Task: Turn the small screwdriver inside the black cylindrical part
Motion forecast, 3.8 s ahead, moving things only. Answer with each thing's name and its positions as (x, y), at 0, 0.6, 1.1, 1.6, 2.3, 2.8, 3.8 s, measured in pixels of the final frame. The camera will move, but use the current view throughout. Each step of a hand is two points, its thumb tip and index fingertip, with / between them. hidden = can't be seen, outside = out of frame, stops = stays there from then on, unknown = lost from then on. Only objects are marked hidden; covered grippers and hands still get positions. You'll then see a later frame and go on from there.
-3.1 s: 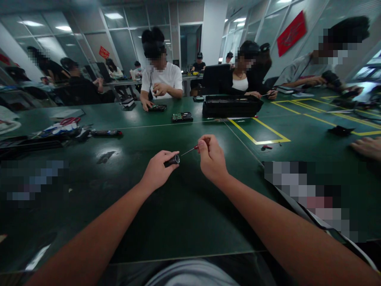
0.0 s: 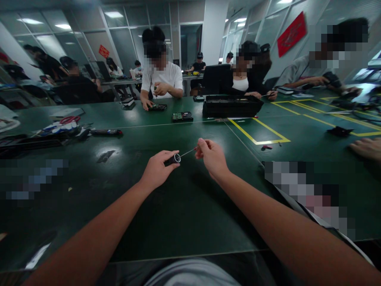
small red-handled screwdriver: (194, 149) (193, 151) (192, 154) (192, 154) (192, 150) (199, 145) (202, 140)
left hand: (177, 164)/(179, 151) (177, 164)/(178, 151) (177, 165)/(179, 153) (176, 165)/(179, 153) (177, 163)/(180, 150) (178, 162)/(178, 149) (202, 166)/(199, 163)
right hand: (199, 138)/(196, 146) (195, 140)/(197, 148) (195, 140)/(192, 149) (198, 143)/(194, 143) (199, 140)/(197, 145) (206, 137)/(203, 140) (206, 137)/(204, 138)

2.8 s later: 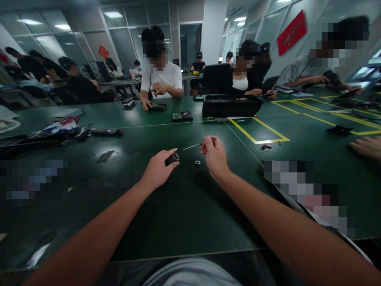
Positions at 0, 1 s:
left hand: (176, 162)/(177, 149) (201, 165)/(198, 163)

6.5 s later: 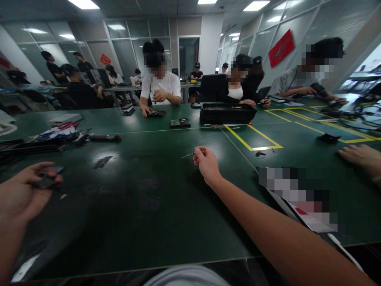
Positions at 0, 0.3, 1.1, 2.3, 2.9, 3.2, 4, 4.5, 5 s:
small red-handled screwdriver: (192, 154) (192, 151) (190, 152) (188, 157) (185, 157) (188, 158) stops
black cylindrical part: hidden (132, 156) (169, 162) stops
right hand: (195, 148)/(194, 151) (195, 149)/(194, 148) (197, 145)/(194, 147) (191, 145)/(196, 163) (187, 154)/(189, 155) (192, 147)/(188, 157) (191, 150)/(188, 153) (190, 151)/(187, 158) (190, 152)/(187, 153)

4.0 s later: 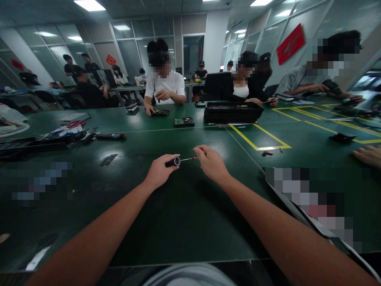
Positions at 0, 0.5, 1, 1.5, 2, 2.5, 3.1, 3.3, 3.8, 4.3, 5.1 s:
right hand: (196, 148)/(193, 152) (194, 149)/(191, 157) (194, 151)/(191, 152) (204, 143)/(202, 150) (200, 144)/(198, 150) (197, 143)/(200, 152) (199, 145)/(200, 152) (199, 146)/(200, 152) (196, 147)/(197, 153) (197, 148)/(193, 151) (197, 149)/(193, 151)

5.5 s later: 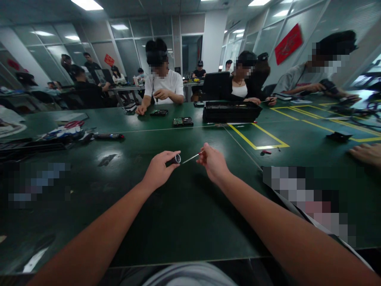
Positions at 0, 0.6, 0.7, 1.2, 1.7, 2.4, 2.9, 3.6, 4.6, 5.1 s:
small red-handled screwdriver: (196, 156) (194, 153) (194, 153) (194, 152) (193, 153) (191, 156) (190, 156) (194, 153) (194, 155) (199, 146)
right hand: (203, 143)/(200, 149) (200, 144)/(197, 149) (199, 143)/(196, 149) (195, 143)/(196, 152) (195, 144)/(196, 151) (193, 147)/(191, 153) (194, 149)/(191, 149) (198, 144)/(196, 149) (198, 146)/(196, 150) (203, 142)/(200, 139)

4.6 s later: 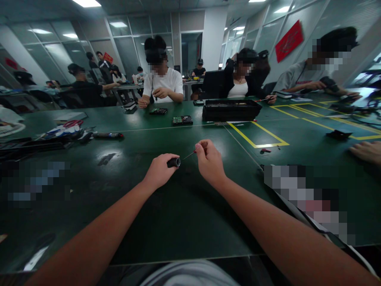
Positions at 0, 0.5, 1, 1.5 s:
small red-handled screwdriver: (193, 153) (198, 145) stops
black cylindrical part: (173, 163) (171, 155) hidden hidden
left hand: (176, 167)/(180, 157) (175, 158)/(176, 150) (197, 176)/(199, 173) (197, 173)/(195, 171)
right hand: (197, 145)/(196, 149) (202, 140)/(200, 138) (203, 141)/(200, 140) (202, 141)/(199, 141)

